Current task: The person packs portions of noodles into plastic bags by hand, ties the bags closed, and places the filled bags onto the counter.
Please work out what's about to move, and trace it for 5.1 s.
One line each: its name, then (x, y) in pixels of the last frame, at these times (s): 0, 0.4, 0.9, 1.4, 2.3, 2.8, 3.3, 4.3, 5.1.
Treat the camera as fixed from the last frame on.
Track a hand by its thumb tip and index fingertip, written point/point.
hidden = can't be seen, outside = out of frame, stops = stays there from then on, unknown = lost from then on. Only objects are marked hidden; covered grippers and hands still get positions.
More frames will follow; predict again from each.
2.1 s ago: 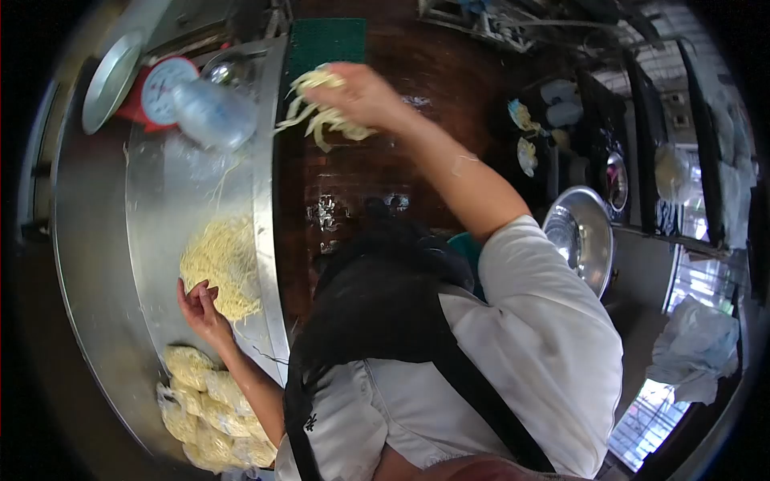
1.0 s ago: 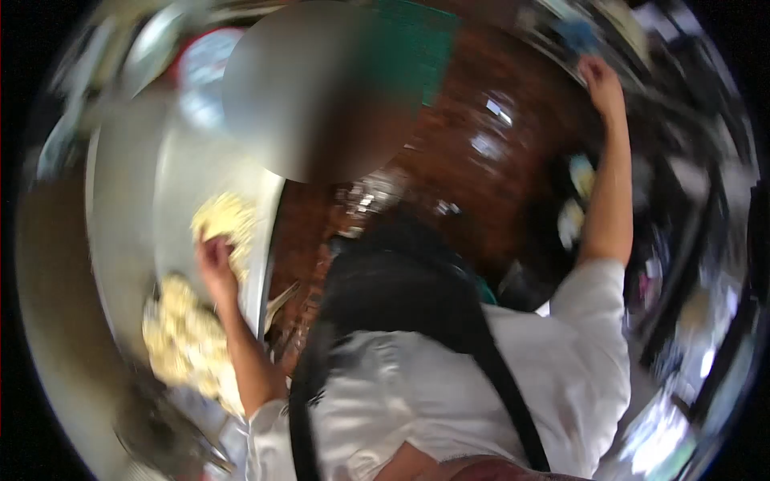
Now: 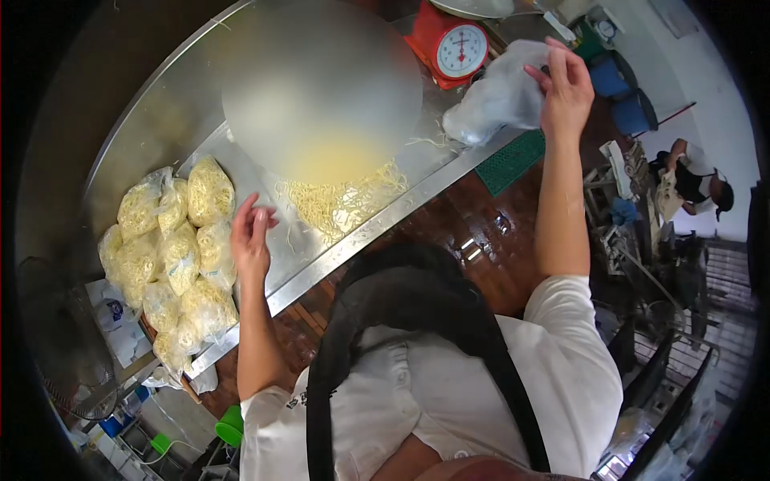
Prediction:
pile of loose noodles: (340, 195) (340, 195) (326, 190) (348, 198) (328, 171) (323, 192) (315, 179) (314, 205) (314, 205)
clear bag with small noodle portion: (525, 70) (338, 222) (255, 258) (268, 131) (294, 141) (297, 147) (294, 142) (283, 148) (279, 156)
left hand: (262, 212)/(259, 196) (323, 187)/(320, 173) (224, 247)/(227, 239) (233, 140)/(228, 128) (276, 164)/(272, 162) (286, 164)/(288, 162) (277, 153)/(276, 149) (263, 148)/(271, 144) (252, 156)/(264, 153)
right hand: (561, 51)/(551, 47) (345, 206)/(345, 198) (308, 155)/(303, 135) (344, 207)/(330, 204) (382, 168)/(375, 137) (312, 191)/(307, 187) (314, 168)/(318, 163) (275, 154)/(275, 155) (290, 139)/(277, 140)

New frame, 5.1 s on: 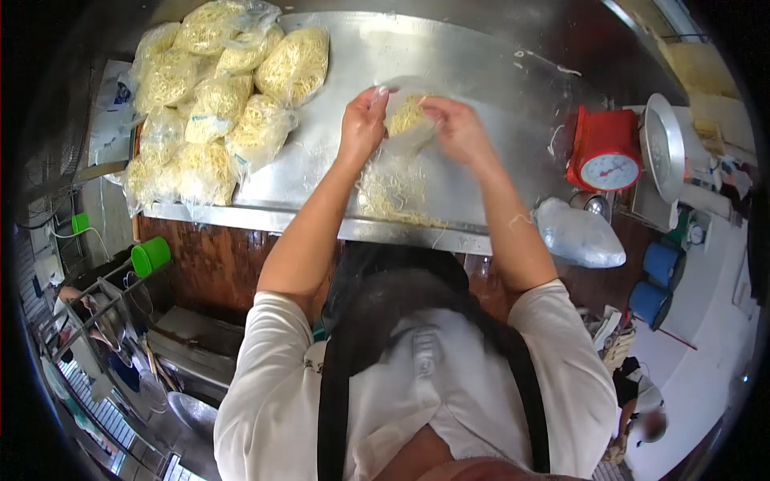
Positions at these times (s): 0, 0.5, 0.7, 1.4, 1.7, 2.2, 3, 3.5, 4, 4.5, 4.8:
pile of loose noodles: (392, 192) (388, 189) (401, 208) (429, 216) (434, 215) (431, 214) (425, 212) (421, 177) (418, 152) (426, 165) (429, 167)
clear bag with small noodle portion: (409, 118) (338, 99) (321, 106) (443, 114) (439, 139) (424, 141) (412, 134) (431, 146) (423, 173) stops
left hand: (383, 92)/(396, 98) (278, 32)/(308, 40) (254, 44)/(288, 42) (419, 54)/(435, 67) (413, 89)/(429, 102) (390, 104)/(401, 117) (381, 95)/(394, 114) (397, 74)/(429, 99) (414, 123)/(416, 134) (435, 124)/(437, 133) (439, 125)/(439, 134)
right hand: (435, 115)/(422, 101) (361, 136)/(364, 104) (354, 208)/(336, 196) (438, 226)/(432, 205) (455, 202)/(477, 192) (439, 203)/(455, 196) (477, 202)/(495, 198) (448, 223)/(453, 217) (411, 150)/(410, 149) (456, 179)/(451, 168) (455, 168)/(453, 153)

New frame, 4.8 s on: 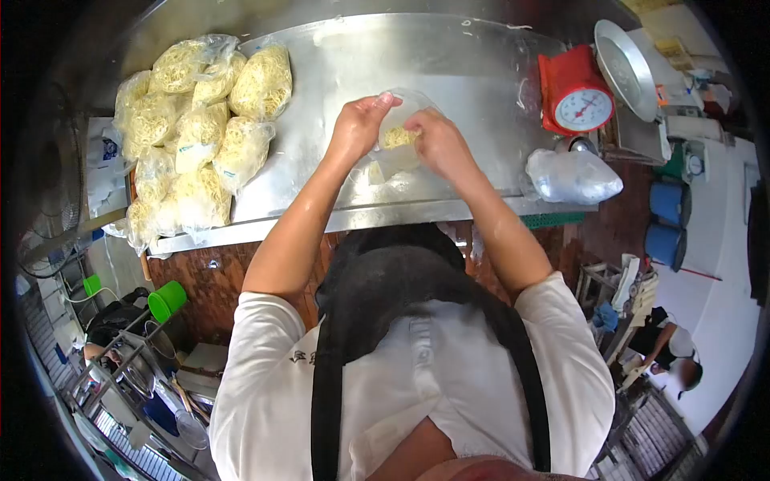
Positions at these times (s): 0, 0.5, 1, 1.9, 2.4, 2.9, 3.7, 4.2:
clear bag with small noodle portion: (397, 142) (407, 128) (411, 115) (310, 170) (304, 175) (304, 181) (248, 127) (355, 117)
left hand: (391, 93)/(396, 104) (355, 116)/(363, 111) (357, 91)/(368, 87) (243, 183)/(246, 175) (230, 196)/(237, 185) (224, 169)/(234, 159) (145, 85)/(164, 65) (301, 61)/(321, 68)
right hand: (421, 132)/(416, 119) (467, 104)/(471, 77) (467, 166)/(477, 156) (459, 21)/(474, 19) (444, 60)/(448, 50) (368, 192)/(350, 178) (279, 179)/(272, 161) (422, 209)/(407, 195)

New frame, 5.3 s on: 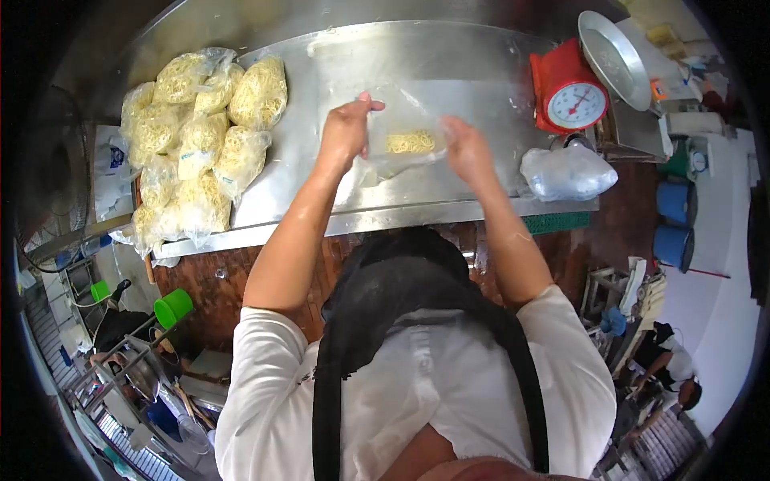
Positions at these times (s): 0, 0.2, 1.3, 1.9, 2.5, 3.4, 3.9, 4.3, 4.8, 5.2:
bundle of empty plastic bags: (567, 173) (567, 173) (567, 173) (562, 172) (678, 143) (662, 77) hidden hidden hidden hidden
clear bag with small noodle portion: (407, 139) (411, 138) (476, 76) (541, 44) stops
clear bag of noodles: (242, 159) (242, 159) (242, 159) (242, 159) (242, 159) (242, 159) (242, 159) (242, 159) (239, 167) (277, 189)
left hand: (365, 92)/(381, 109) (368, 80)/(381, 98) (468, 119)/(463, 90) (398, 165)/(389, 131) (471, 136)/(452, 115) (501, 157)/(478, 140) (463, 203)/(438, 187) (293, 242)/(257, 237) (211, 162)/(218, 162) (233, 170)/(230, 148)
right hand: (443, 133)/(440, 119) (461, 125)/(454, 111) (518, 72)/(529, 58) (596, 171)/(610, 168) (717, 143)/(720, 147) (682, 80)/(688, 81) unknown

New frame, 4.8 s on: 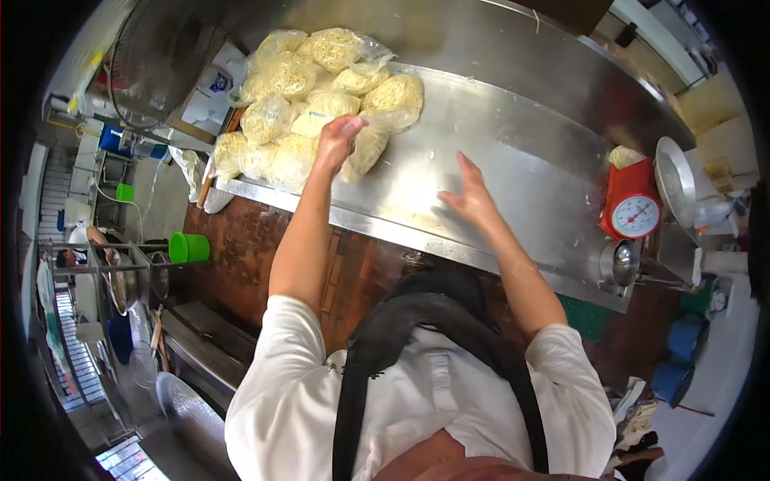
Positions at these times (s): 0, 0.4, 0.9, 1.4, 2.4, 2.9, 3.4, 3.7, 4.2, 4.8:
clear bag of noodles: (365, 147) (389, 180) (412, 179) (411, 194) (430, 180) (430, 186) (434, 178) (543, 111) (511, 85) (511, 85)
noodle bag with blue print: (325, 112) (325, 112) (325, 112) (325, 112) (325, 112) (325, 112) (325, 112) (348, 127) (364, 74) (364, 74)
left hand: (360, 124)/(365, 128) (389, 139)/(390, 121) (403, 145)/(415, 146) (390, 159)/(404, 168) (412, 176)/(418, 172) (421, 178)/(423, 166) (365, 161)/(357, 168) (371, 135)/(375, 140) (421, 104)/(408, 86) (376, 51)/(383, 59)
right hand: (441, 194)/(461, 151) (398, 157)/(396, 154) (408, 185)/(432, 148) (422, 161)/(414, 168) (419, 168)/(422, 159) (428, 187)/(429, 172) (477, 172)/(476, 176) (607, 134)/(612, 128) (534, 192)/(536, 186) (393, 130)/(400, 109)

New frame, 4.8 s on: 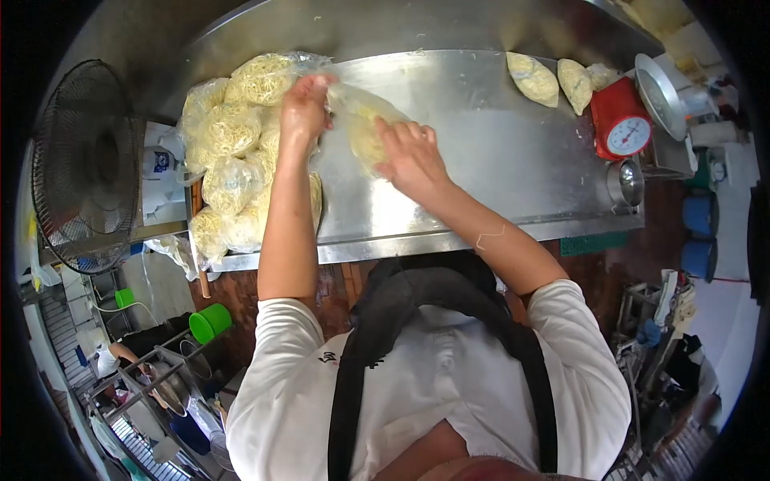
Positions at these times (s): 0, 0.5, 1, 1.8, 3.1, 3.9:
clear bag of noodles: (371, 129) (386, 157) (403, 163) (421, 180) (419, 195) (415, 185)
left hand: (324, 78)/(336, 83) (345, 123)/(352, 130) (338, 135)/(347, 141) (394, 147)/(399, 142) (414, 184)/(416, 180) (419, 173)/(423, 170)
right hand: (384, 162)/(382, 136) (418, 171)/(418, 174) (465, 131)/(473, 105) (420, 189)/(442, 144) (420, 166)/(419, 165) (423, 182)/(425, 174)

